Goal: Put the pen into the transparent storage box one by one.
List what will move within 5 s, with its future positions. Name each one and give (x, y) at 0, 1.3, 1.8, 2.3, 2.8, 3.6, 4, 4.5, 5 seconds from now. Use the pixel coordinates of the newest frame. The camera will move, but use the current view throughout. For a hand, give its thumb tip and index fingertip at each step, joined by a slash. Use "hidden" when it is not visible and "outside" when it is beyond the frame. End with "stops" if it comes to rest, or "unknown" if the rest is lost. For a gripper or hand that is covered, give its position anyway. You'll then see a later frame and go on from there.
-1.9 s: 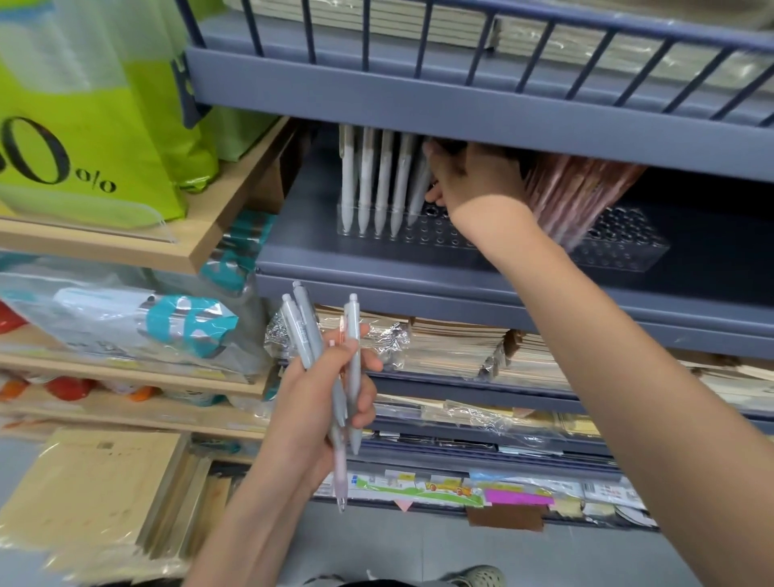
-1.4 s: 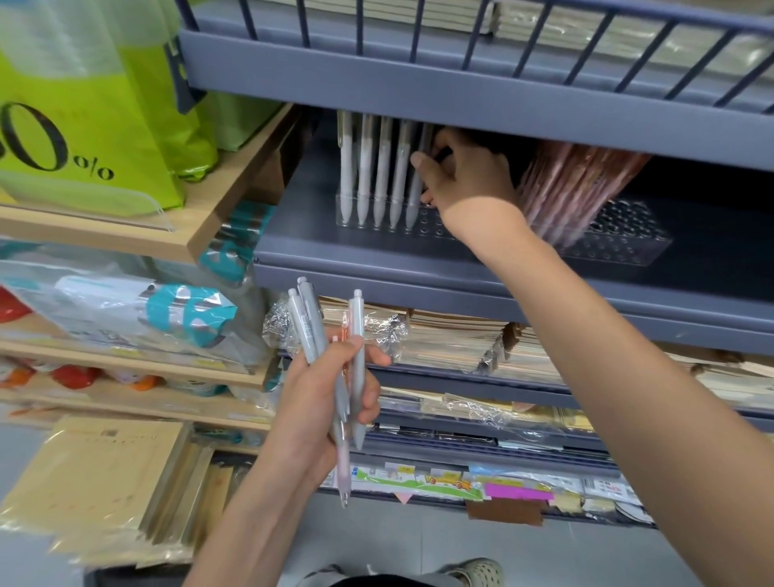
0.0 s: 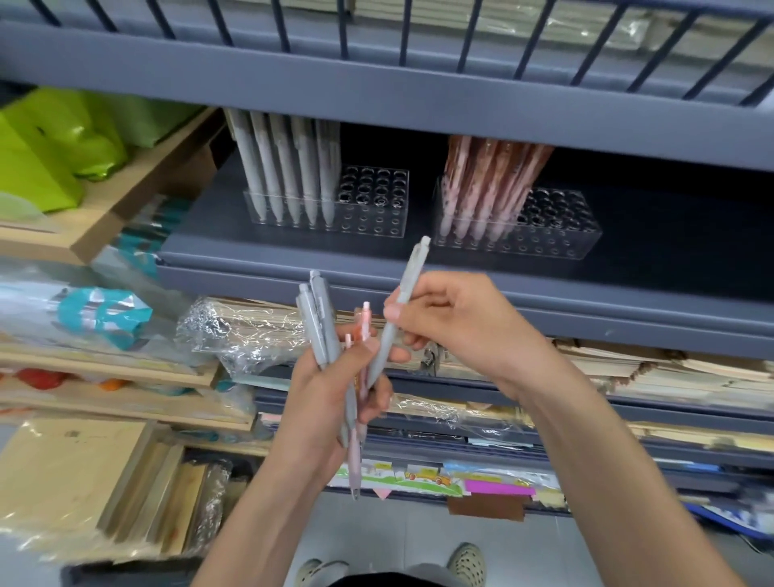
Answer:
light gray pen: (398, 309) hidden (352, 152) stops
pink patterned pen: (365, 345) (270, 366) (298, 385) (437, 324) (610, 195) (536, 196) (529, 194) (528, 192) hidden
pink patterned pen: (352, 418) (244, 418) (273, 425) (378, 422) (431, 413) (397, 404) (354, 408) (269, 412) (267, 408)
white pen: hidden hidden (258, 332) (362, 331) (420, 331) (373, 329) (335, 335) (266, 341) (265, 331)
gray pen: (330, 336) (227, 342) (263, 354) (368, 349) (405, 334) (358, 341) (320, 346) (239, 354) (243, 340)
light gray pen: (317, 343) (210, 347) (246, 354) (351, 348) (392, 342) (346, 348) (307, 353) (227, 363) (228, 354)
left hand: (375, 340)/(382, 339) (266, 348)/(275, 339) (302, 358)/(320, 343) (408, 363)/(413, 353) (445, 337)/(460, 328) (412, 348)/(408, 315) (362, 338)/(364, 340) (284, 341)/(292, 359) (278, 342)/(302, 356)
right hand: (388, 313)/(388, 314) (358, 147)/(369, 133) (298, 324)/(307, 328) (425, 310)/(430, 312) (619, 206)/(630, 182) (553, 180)/(551, 179) (541, 182)/(545, 178) (546, 210)/(556, 174) (292, 326)/(289, 329)

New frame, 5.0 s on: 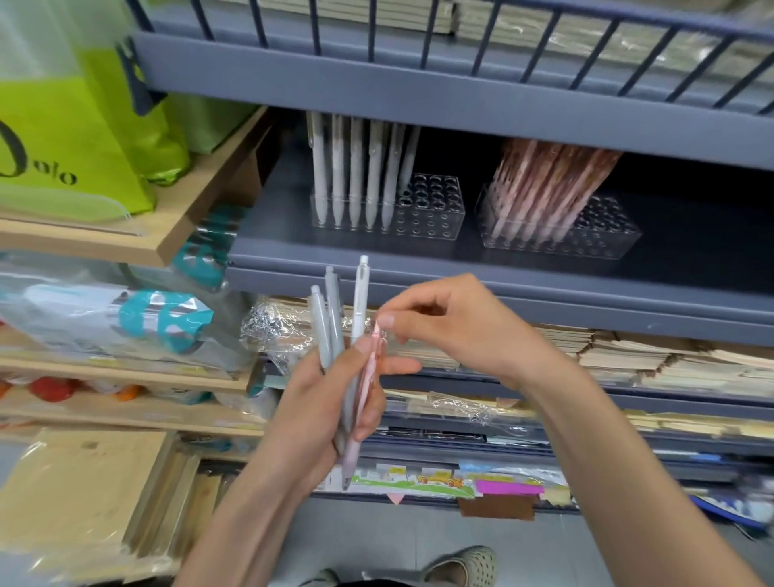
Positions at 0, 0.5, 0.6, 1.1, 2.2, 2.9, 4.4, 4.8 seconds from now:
pink patterned pen: (363, 399) (429, 324) (441, 325) (663, 222) hidden hidden hidden hidden
white pen: (358, 327) (386, 338) (400, 338) (500, 325) (498, 331) (431, 349) hidden hidden
gray pen: (337, 335) (373, 344) (385, 344) (495, 322) (494, 333) (411, 349) (320, 328) (333, 323)
light gray pen: (324, 349) (355, 355) (368, 355) (470, 336) (472, 346) (387, 364) (287, 344) (300, 341)
left hand: (370, 336)/(394, 349) (397, 354)/(402, 363) (413, 356)/(417, 364) (507, 328)/(512, 339) (507, 334)/(494, 332) (423, 357)/(431, 348) (322, 337)/(325, 349) (328, 326)/(337, 338)
right hand: (380, 321)/(375, 325) (469, 257)/(456, 272) (483, 258)/(464, 276) (658, 224)/(667, 212) (589, 179)/(585, 172) (430, 305)/(436, 309) (414, 145)/(419, 150) (425, 155)/(426, 168)

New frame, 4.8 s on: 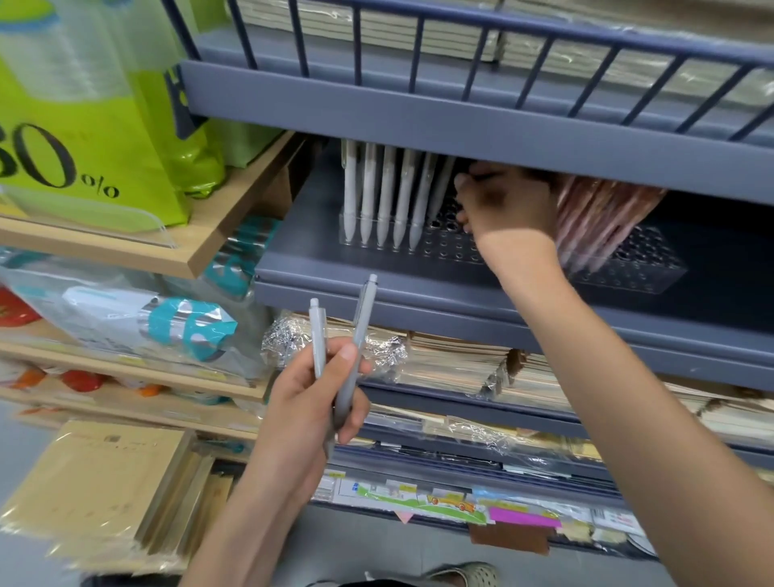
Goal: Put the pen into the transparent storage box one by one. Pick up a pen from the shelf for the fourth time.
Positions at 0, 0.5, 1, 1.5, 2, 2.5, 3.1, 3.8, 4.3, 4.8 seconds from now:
gray pen: (356, 347) (412, 310) (485, 201) (443, 190) (445, 189) (445, 189) (445, 189) hidden hidden hidden
light gray pen: (321, 363) (345, 365) (340, 389) (327, 387) (341, 354) (422, 300) (462, 196) (441, 202) stops
left hand: (350, 349)/(358, 362) (368, 352)/(381, 370) (333, 362)/(364, 376) (320, 384)/(342, 373) (339, 371)/(331, 336) (381, 349)/(397, 318) (372, 304)/(366, 269) (372, 303)/(366, 268) (371, 305)/(368, 272) (371, 420)/(390, 422)
right hand: (458, 178)/(459, 192) (436, 259)/(430, 278) (491, 204)/(488, 199) (454, 169)/(457, 190) (446, 223)/(435, 228) (448, 259)/(435, 265) (499, 171)/(490, 192) (444, 156)/(456, 173) (483, 214)/(474, 204) (634, 448)/(622, 445)

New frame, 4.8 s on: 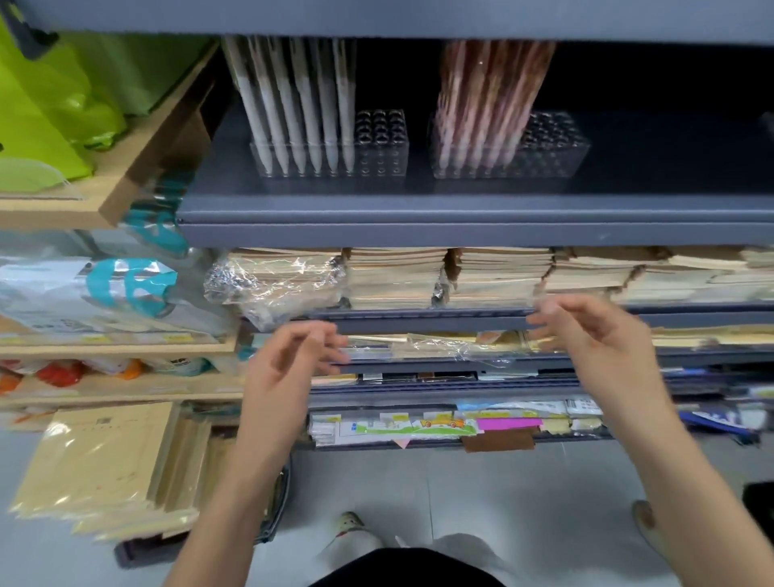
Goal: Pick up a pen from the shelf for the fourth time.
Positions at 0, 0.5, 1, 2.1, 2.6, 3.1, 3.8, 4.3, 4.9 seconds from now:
left hand: (314, 330)/(333, 329) (439, 551)/(452, 562) (573, 510)/(587, 519) outside/(766, 101) unknown
right hand: (545, 308)/(535, 308) outside outside outside outside outside outside outside outside

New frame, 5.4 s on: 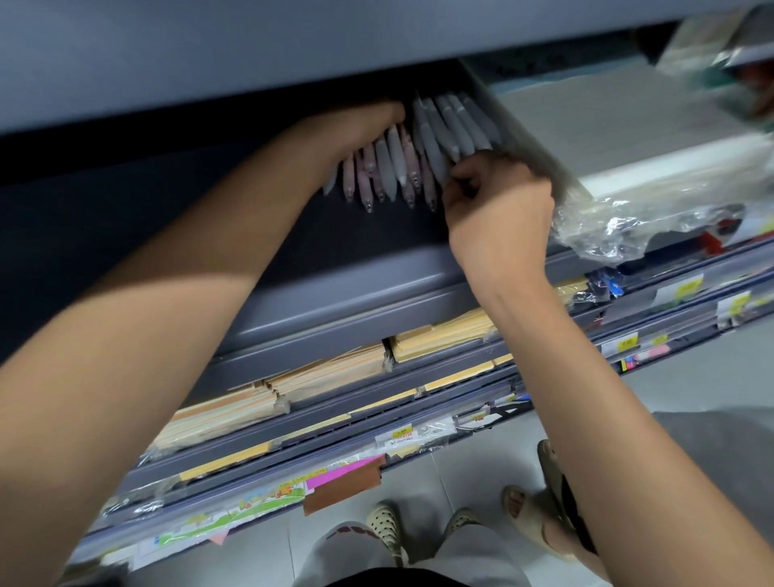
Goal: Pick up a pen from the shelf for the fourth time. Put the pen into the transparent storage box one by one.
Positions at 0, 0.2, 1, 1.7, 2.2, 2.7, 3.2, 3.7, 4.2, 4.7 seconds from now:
bunch of pink and gray pens: (382, 148) (390, 154) (380, 164) (378, 163) (369, 160) (358, 156) (270, 220) outside hidden hidden
gray pen: hidden hidden hidden hidden hidden hidden (436, 174) (40, 442) outside outside
left hand: (399, 119)/(399, 163) (406, 152)/(405, 189) (413, 161)/(410, 194) (424, 154)/(391, 160) unknown
right hand: (461, 177)/(451, 177) (463, 182)/(451, 180) (440, 138)/(459, 160) (454, 153)/(470, 155) (444, 154)/(461, 160) (442, 154)/(445, 183) (435, 193)/(432, 221) (95, 523)/(80, 467) outside outside

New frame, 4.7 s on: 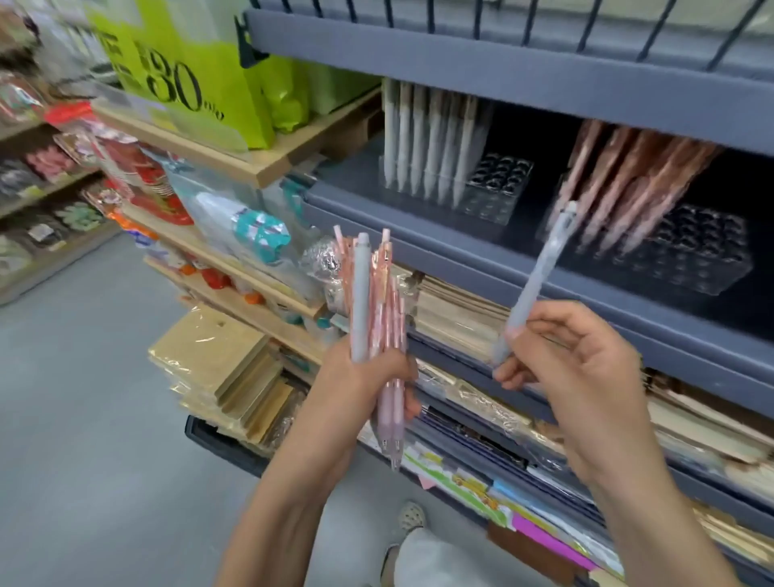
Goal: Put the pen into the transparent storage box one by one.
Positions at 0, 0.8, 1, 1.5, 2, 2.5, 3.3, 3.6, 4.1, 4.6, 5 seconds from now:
bunch of pink and gray pens: (377, 336) (365, 232) (354, 229) (350, 224) (365, 240) (401, 244) (456, 278) (454, 273) (435, 269) (441, 271) (447, 274)
gray pen: (536, 284) (520, 131) (515, 130) (508, 134) (502, 137) (496, 141) stops
pink patterned pen: hidden hidden hidden hidden (381, 274) (432, 288) outside (757, 199) (720, 191) (738, 196) (686, 197)
left hand: (418, 372)/(417, 354) (380, 261)/(385, 260) (364, 260)/(370, 254) (365, 244)/(372, 245) (393, 259)/(398, 256) (436, 269)/(442, 262) (497, 303)/(496, 299) (486, 291)/(478, 292) (468, 291)/(462, 279) (472, 296)/(464, 288) (477, 303)/(482, 298)
right hand: (510, 330)/(512, 317) (504, 143)/(508, 141) (517, 137)/(519, 141) (511, 138)/(522, 131) (514, 147)/(513, 136) (463, 238)/(462, 241) outside outside (761, 197)/(727, 199) outside/(764, 200) (723, 186)/(717, 176)

